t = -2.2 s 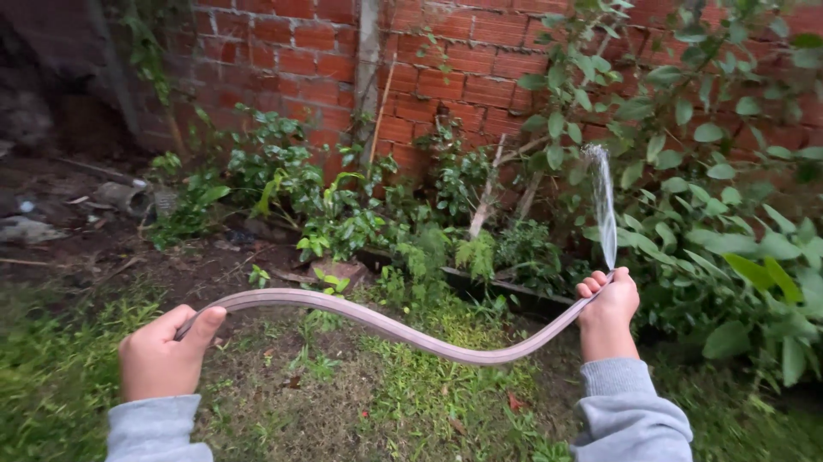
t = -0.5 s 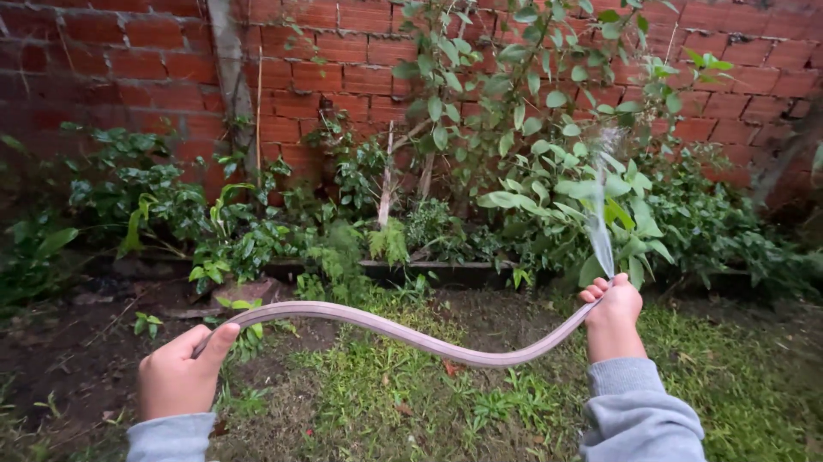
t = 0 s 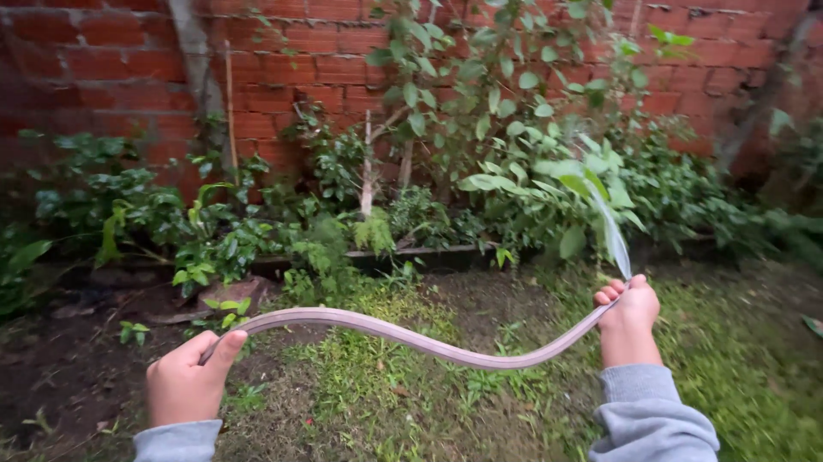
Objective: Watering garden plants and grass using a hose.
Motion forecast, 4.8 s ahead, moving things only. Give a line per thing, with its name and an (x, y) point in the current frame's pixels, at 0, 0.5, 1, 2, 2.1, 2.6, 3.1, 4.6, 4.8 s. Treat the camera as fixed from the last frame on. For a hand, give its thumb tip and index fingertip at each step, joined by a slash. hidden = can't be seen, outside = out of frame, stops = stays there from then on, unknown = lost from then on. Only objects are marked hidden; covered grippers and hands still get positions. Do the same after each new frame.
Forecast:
pale pink garden hose: (418, 341) (459, 361) (537, 355) (594, 385) (597, 387) (625, 383) (597, 379) (480, 417) (444, 415)
left hand: (238, 337)/(212, 374) (278, 352)/(250, 394) (371, 354)/(336, 396) (406, 391)/(370, 446) (408, 394)/(375, 448) (409, 385)/(384, 447) (421, 381)/(389, 452) outside outside
right hand: (642, 277)/(635, 278) (692, 288)/(681, 289) (752, 270)/(744, 272) (811, 280)/(810, 281) (816, 286)/(809, 285) outside (802, 295)/(800, 290) (604, 238)/(604, 237) (564, 236)/(564, 238)

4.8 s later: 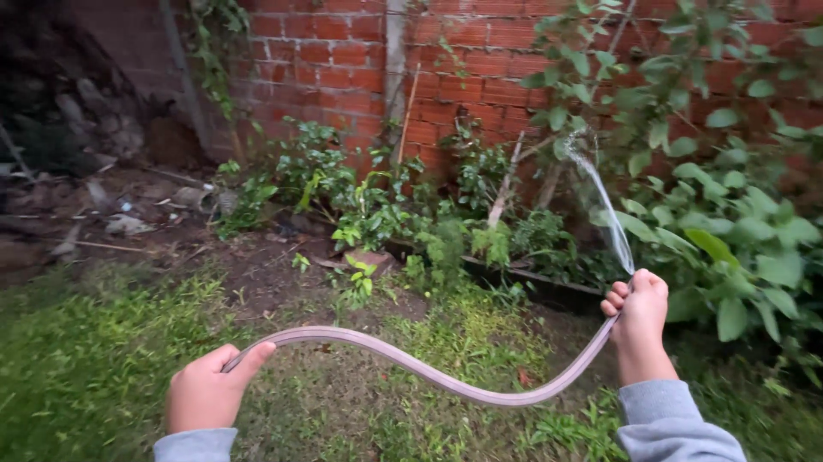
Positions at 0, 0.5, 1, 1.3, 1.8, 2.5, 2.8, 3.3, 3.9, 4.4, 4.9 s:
pale pink garden hose: (437, 377) (398, 334) (365, 295) (357, 288) (352, 280) (346, 270) (352, 271) (353, 274) (362, 278) (335, 268) (324, 235)
left hand: (265, 349)/(233, 391) (242, 310)/(217, 346) (217, 265)/(200, 296) (216, 260)/(191, 294) (211, 256)/(194, 287) (205, 245)/(193, 278) (213, 242)/(198, 275) (220, 241)/(207, 274) (229, 243)/(218, 276) (197, 246)/(192, 278) (159, 236)/(152, 279)
right hand: (642, 274)/(641, 275) (587, 248)/(583, 247) (555, 235)/(553, 235) (552, 242)/(551, 239) (542, 217)/(541, 216) (530, 205)/(527, 205) (542, 214)/(542, 212) (534, 220)/(527, 220) (531, 225)/(529, 227) (505, 155)/(496, 160) (477, 124)/(475, 124)

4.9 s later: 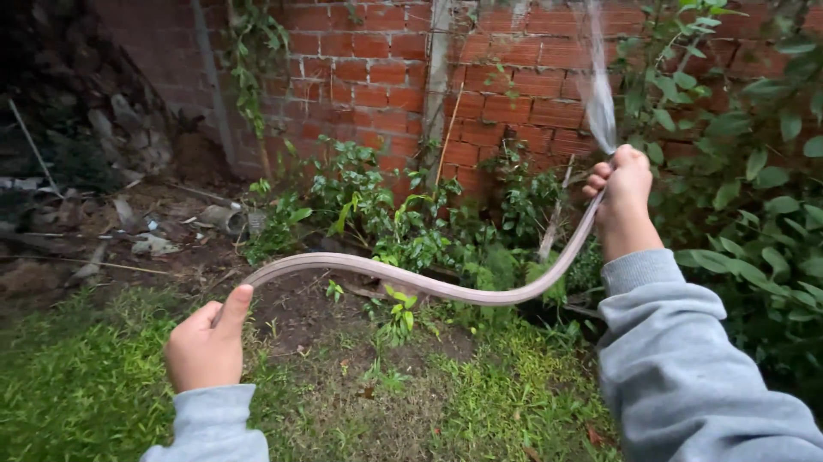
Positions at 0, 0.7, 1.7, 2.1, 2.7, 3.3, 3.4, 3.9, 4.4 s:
pale pink garden hose: (444, 290) (415, 289) (377, 270) (376, 268) (372, 263) (369, 268) (363, 273) (305, 243) (252, 191)
left hand: (245, 290)/(231, 344) (238, 302)/(224, 344) (176, 290)/(165, 341) (170, 298)/(155, 351) (164, 290)/(152, 351) (167, 308)/(151, 368) (154, 315)/(146, 374) (112, 280)/(107, 326) (53, 197)/(38, 250)
right hand: (624, 153)/(624, 154) (577, 146)/(575, 150) (527, 143)/(522, 143) (520, 133)/(518, 135) (497, 132)/(494, 137) (479, 147)/(474, 152) (476, 147)/(474, 152) (426, 128)/(418, 132) (390, 107)/(380, 108)

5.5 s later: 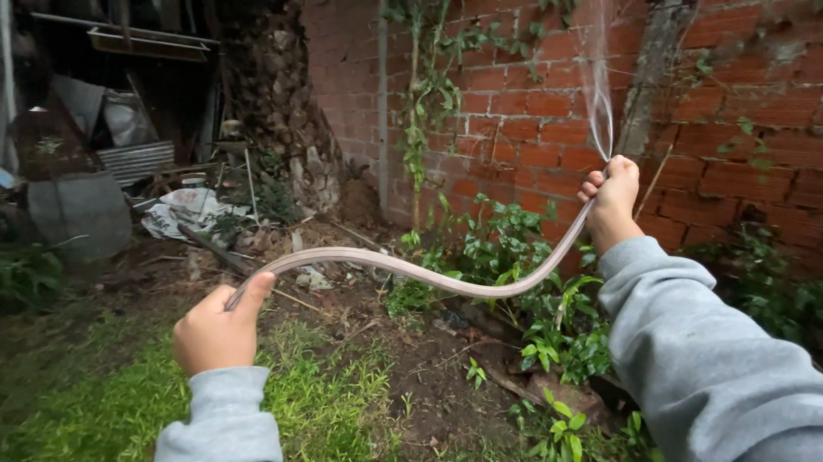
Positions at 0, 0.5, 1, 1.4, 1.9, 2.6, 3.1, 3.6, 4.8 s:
pale pink garden hose: (444, 281) (435, 291) (428, 284) (428, 278) (447, 282) (445, 269) (442, 264) (443, 274) (491, 285)
left hand: (269, 276)/(246, 326) (259, 290)/(234, 341) (255, 286)/(234, 343) (252, 286)/(236, 341) (270, 279)/(246, 337) (271, 283)/(254, 335) (272, 281)/(250, 338) (277, 284)/(261, 338) (323, 286)/(298, 331)
right hand: (622, 159)/(614, 160) (589, 159)/(585, 160) (584, 169)/(573, 171) (582, 166)/(572, 171) (631, 164)/(621, 168) (605, 142)/(593, 149) (602, 133)/(591, 139) (603, 144)/(594, 151) (678, 170)/(671, 173)

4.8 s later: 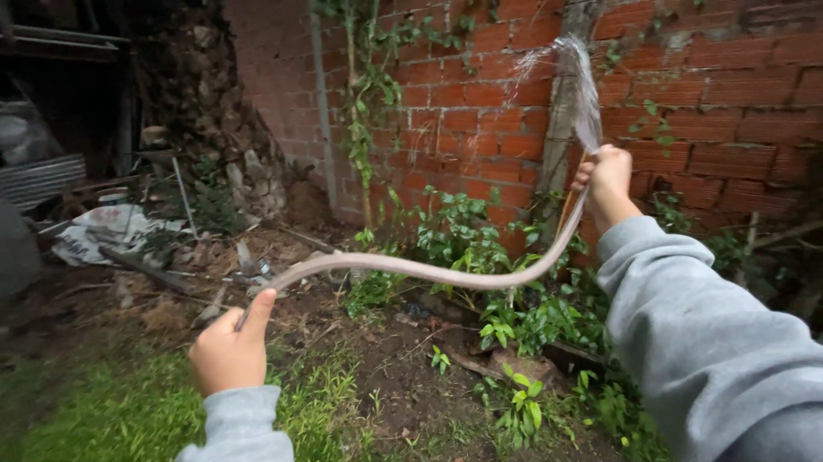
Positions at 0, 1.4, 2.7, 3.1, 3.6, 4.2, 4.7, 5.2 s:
pale pink garden hose: (444, 275) (491, 303) (672, 449) outside outside outside outside outside
left hand: (270, 296)/(248, 346) (332, 301)/(310, 350) (471, 352)/(444, 376) (516, 388)/(479, 413) (564, 457)/outside outside outside outside
right hand: (603, 150)/(598, 153) (699, 216)/(687, 216) outside outside outside outside outside outside

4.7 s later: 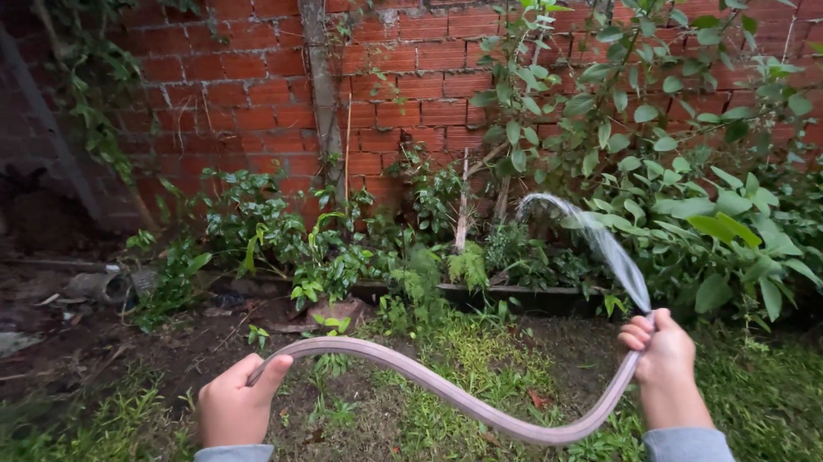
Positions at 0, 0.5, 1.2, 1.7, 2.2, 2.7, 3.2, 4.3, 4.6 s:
pale pink garden hose: (465, 402) (461, 406) (464, 404) (476, 384) (481, 388) (479, 389) (487, 406) (515, 426) (525, 424)
left hand: (288, 359)/(260, 400) (289, 364)/(265, 401) (285, 364)/(259, 400) (298, 352)/(272, 388) (294, 353)/(265, 397) (289, 355)/(267, 400) (300, 362)/(277, 405) (336, 368)/(309, 402) (344, 358)/(314, 396)
right hand: (665, 307)/(656, 311) (660, 310)/(654, 316) (670, 297)/(665, 306) (685, 291)/(678, 296) (689, 295)/(690, 301) (694, 315)/(703, 300) (725, 326)/(713, 324) (776, 408)/(773, 399) (805, 394)/(792, 396)

